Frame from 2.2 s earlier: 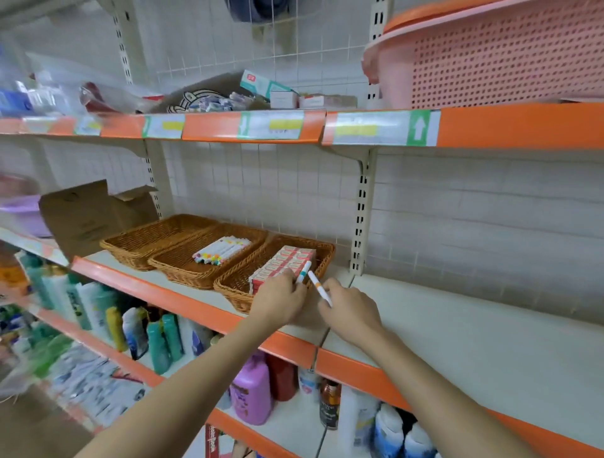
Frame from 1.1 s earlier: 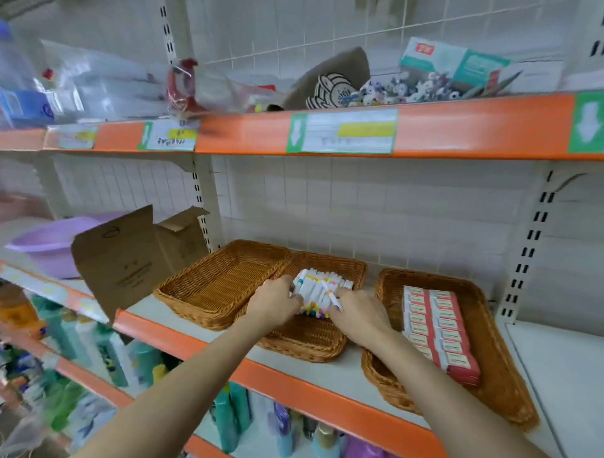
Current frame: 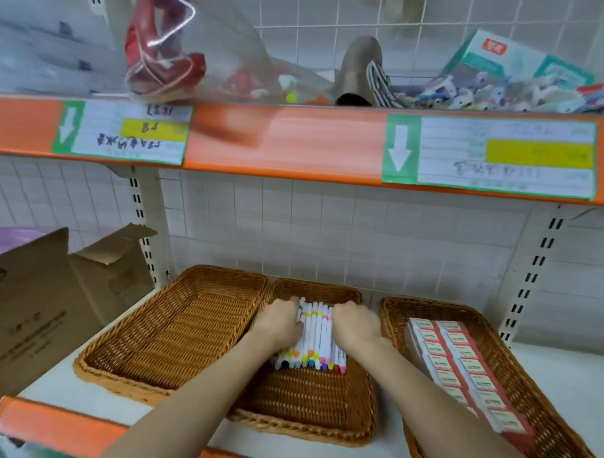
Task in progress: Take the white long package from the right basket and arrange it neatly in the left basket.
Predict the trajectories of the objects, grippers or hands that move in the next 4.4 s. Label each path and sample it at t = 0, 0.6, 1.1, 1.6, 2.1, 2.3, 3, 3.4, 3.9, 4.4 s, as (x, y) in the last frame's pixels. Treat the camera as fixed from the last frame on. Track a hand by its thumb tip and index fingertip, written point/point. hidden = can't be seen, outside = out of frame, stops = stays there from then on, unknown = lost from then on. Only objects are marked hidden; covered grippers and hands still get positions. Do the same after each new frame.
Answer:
left hand: (300, 318)/(295, 301) (316, 338)/(304, 315) (403, 391)/(380, 344) outside outside outside outside outside outside outside
right hand: (346, 319)/(339, 314) (329, 355)/(334, 332) (391, 437)/(406, 374) outside outside outside outside outside outside outside

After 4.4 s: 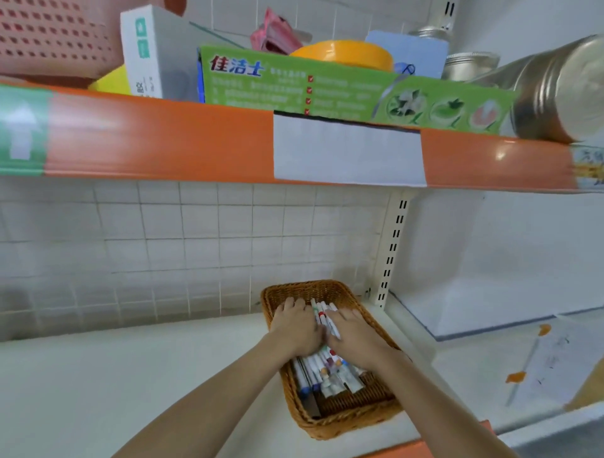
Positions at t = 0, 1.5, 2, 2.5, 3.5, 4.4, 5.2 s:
white marker with green band: hidden (248, 319) outside outside outside outside hidden
white marker with pale band: hidden (277, 323) (8, 440) outside outside outside hidden
left hand: (324, 320)/(306, 303) (237, 327)/(229, 333) outside outside outside outside outside
right hand: (324, 329)/(325, 303) (279, 337)/(274, 321) outside/(27, 434) outside outside outside outside

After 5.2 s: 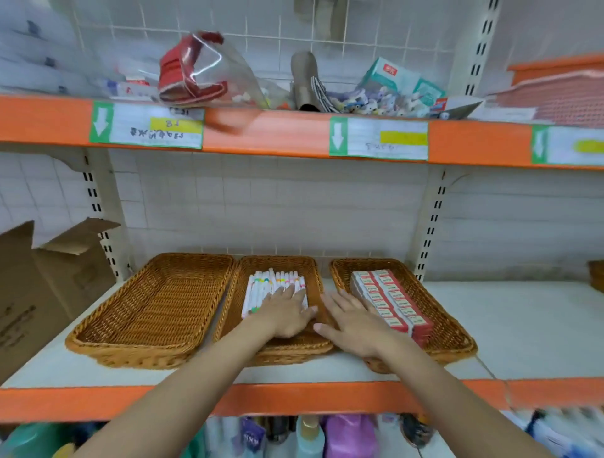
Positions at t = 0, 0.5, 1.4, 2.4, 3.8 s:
left hand: (314, 305)/(302, 285) (473, 335)/(444, 299) outside/(589, 300) outside outside
right hand: (315, 322)/(322, 291) (488, 366)/(484, 324) outside outside outside

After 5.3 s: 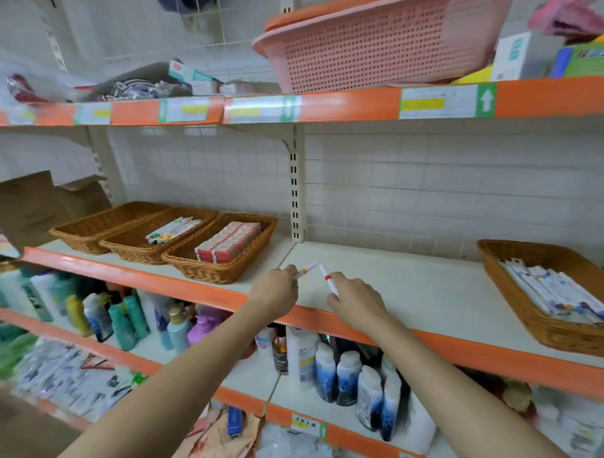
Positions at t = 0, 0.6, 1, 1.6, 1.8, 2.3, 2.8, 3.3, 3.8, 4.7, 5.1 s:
white marker with orange-brown band: (304, 272) (225, 236) (185, 218) (153, 215) (158, 214) hidden hidden hidden hidden hidden hidden
white marker with red band: (329, 281) (250, 230) (203, 227) (170, 220) (183, 221) hidden hidden hidden hidden hidden hidden
left hand: (292, 274)/(291, 274) (217, 227)/(216, 234) (175, 220)/(174, 226) (142, 223)/(144, 227) (152, 223)/(149, 225) (166, 224)/(171, 221) (167, 232)/(178, 222) (192, 249)/(207, 230) (259, 299)/(274, 271) (440, 298)/(443, 272) (541, 302)/(524, 276)
right hand: (334, 291)/(332, 278) (251, 236)/(250, 226) (201, 230)/(203, 221) (167, 223)/(175, 214) (180, 222)/(186, 218) (171, 228)/(186, 228) (151, 237)/(176, 226) (172, 259)/(203, 240) (242, 310)/(276, 286) (432, 300)/(461, 281) (527, 313)/(549, 289)

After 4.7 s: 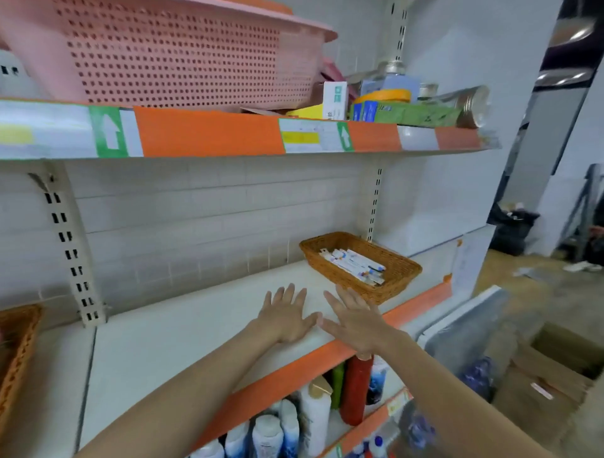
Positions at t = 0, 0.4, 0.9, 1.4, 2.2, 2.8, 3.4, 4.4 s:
white marker with purple band: hidden hidden hidden hidden (348, 236) (309, 270) (151, 420) outside
white marker with blue band: hidden hidden hidden hidden (357, 247) (333, 270) (202, 395) outside
left hand: (319, 311)/(304, 285) (372, 280)/(350, 264) (368, 264)/(347, 256) (352, 261)/(328, 251) (351, 245)/(345, 248) (304, 278)/(303, 284) (141, 440)/(124, 457) outside
right hand: (317, 317)/(324, 288) (370, 292)/(367, 268) (374, 268)/(367, 251) (357, 264)/(352, 254) (356, 251)/(364, 257) (343, 275)/(335, 279) (221, 396)/(210, 393) outside

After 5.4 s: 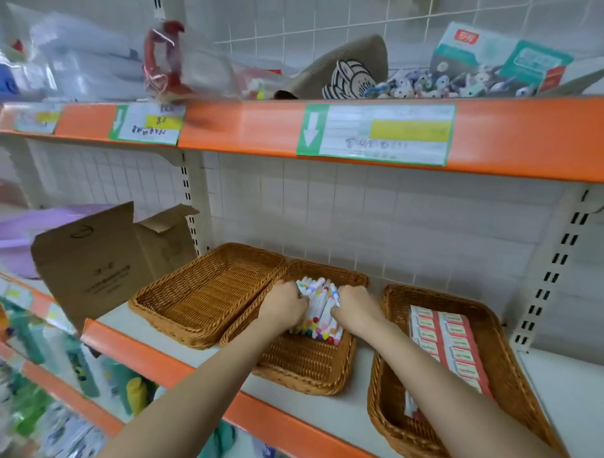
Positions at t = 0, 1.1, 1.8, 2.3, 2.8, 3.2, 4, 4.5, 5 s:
left hand: (302, 295)/(298, 300) (328, 309)/(323, 290) (465, 403)/(441, 345) outside outside outside outside outside outside
right hand: (340, 305)/(340, 308) (325, 321)/(340, 297) (469, 434)/(487, 385) outside outside outside outside outside outside

